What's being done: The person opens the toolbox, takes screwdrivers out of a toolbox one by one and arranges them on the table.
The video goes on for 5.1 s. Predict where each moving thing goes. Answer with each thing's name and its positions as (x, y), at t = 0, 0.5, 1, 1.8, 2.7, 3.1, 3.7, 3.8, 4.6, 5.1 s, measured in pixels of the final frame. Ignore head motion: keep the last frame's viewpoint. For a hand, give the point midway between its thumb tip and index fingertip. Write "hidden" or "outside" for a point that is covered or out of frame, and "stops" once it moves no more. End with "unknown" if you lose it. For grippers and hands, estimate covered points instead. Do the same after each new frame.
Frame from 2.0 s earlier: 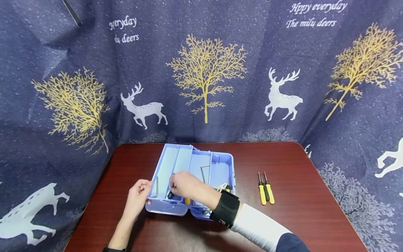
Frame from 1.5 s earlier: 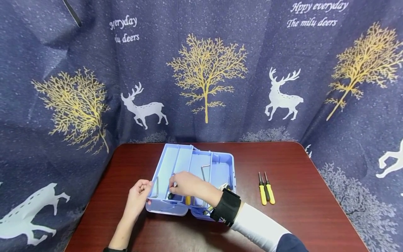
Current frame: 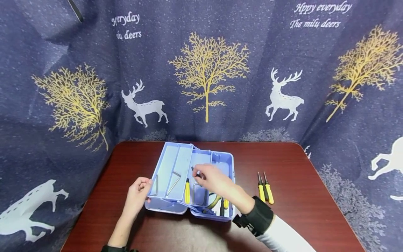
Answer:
black-handled screwdriver: (198, 174) (240, 171) (270, 176) (272, 189) stops
right hand: (193, 179) (240, 175) (272, 180) (274, 193) (276, 190) (257, 182) (202, 183) (196, 185) (190, 197) (191, 197)

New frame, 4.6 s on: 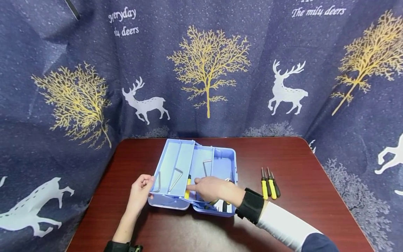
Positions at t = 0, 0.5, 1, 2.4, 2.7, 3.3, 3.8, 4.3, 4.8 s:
yellow-handled screwdriver: (189, 183) (190, 184) (195, 183) (201, 172) (218, 168) (278, 172) (278, 182) stops
right hand: (192, 193) (194, 193) (194, 192) (200, 178) (218, 172) (279, 173) (281, 183) stops

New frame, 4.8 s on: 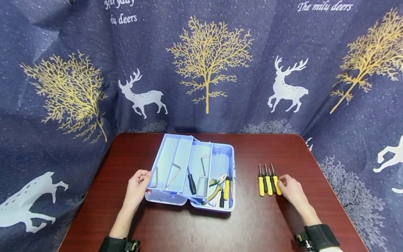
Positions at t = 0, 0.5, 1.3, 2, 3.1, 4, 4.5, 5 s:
black-handled screwdriver: (191, 181) (191, 181) (191, 186) (190, 178) (215, 173) (280, 181) stops
right hand: (280, 181) (246, 167) (189, 180) (189, 183) (216, 177) (281, 182) (284, 187) unknown

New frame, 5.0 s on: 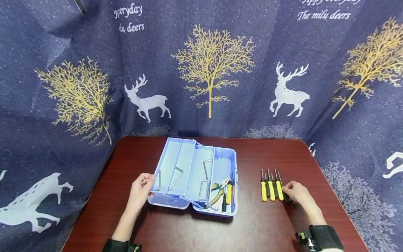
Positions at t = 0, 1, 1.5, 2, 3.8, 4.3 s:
black-handled screwdriver: (224, 200) (224, 200) (224, 200) (224, 200) hidden (226, 187)

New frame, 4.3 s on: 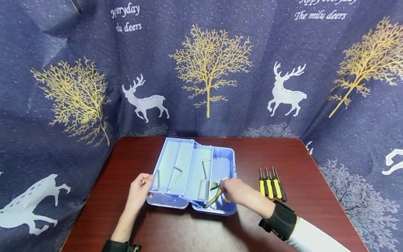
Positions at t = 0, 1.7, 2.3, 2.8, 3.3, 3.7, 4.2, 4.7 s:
black-handled screwdriver: (224, 186) (283, 186) stops
right hand: (225, 194) (287, 191) (285, 189) (285, 180) (256, 168) (224, 188) (224, 192) unknown

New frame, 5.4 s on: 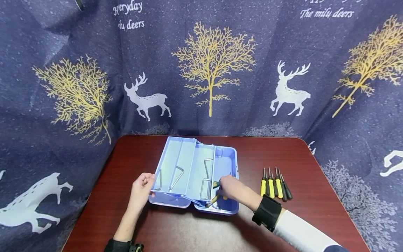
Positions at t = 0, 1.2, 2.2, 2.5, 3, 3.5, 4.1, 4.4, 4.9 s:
yellow-handled screwdriver: (225, 195) (247, 171) (284, 182) (291, 184) (290, 184) (290, 185) (290, 186) stops
left hand: (154, 178) (154, 178) (153, 178) (154, 178) (154, 178) (154, 178) (153, 177) (150, 175) (153, 186)
right hand: (220, 193) (248, 178) unknown

